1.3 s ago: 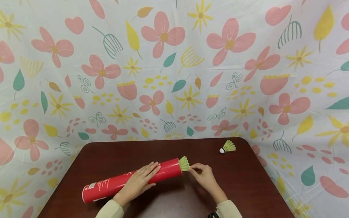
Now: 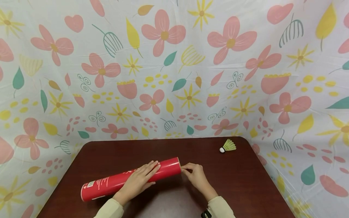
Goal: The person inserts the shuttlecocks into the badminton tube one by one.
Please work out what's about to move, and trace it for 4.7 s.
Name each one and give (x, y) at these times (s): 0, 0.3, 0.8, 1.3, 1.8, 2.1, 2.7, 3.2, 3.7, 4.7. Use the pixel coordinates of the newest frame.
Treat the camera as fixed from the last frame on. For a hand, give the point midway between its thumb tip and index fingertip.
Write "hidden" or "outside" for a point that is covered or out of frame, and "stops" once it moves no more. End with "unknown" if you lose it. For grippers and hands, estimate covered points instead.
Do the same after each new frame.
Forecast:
yellow shuttlecock: (228, 146) (228, 146) (228, 146) (228, 146) (228, 146) (228, 145) (227, 147) (225, 149) (221, 148) (203, 148)
right hand: (186, 170) (185, 171) (190, 169) (206, 156) (228, 142) (237, 143) (238, 148) (237, 151) (233, 149) (216, 151)

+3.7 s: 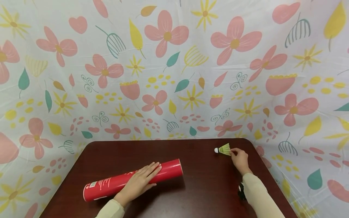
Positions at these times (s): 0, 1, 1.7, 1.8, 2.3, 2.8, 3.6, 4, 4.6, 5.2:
yellow shuttlecock: (224, 150) (206, 150) (193, 156) (192, 157) (185, 160) (182, 162) (181, 164) hidden hidden hidden
right hand: (236, 151) (219, 152) (206, 159) (204, 160) (197, 164) (191, 165) (187, 166) (186, 167) (184, 169) (189, 168)

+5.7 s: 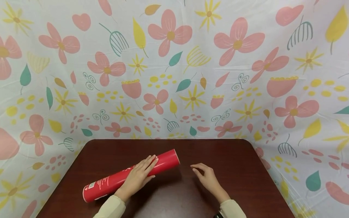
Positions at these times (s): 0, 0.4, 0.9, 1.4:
red badminton tube: (131, 176) (127, 173) (125, 171) (122, 171)
left hand: (161, 169) (158, 164) (154, 158) (152, 157)

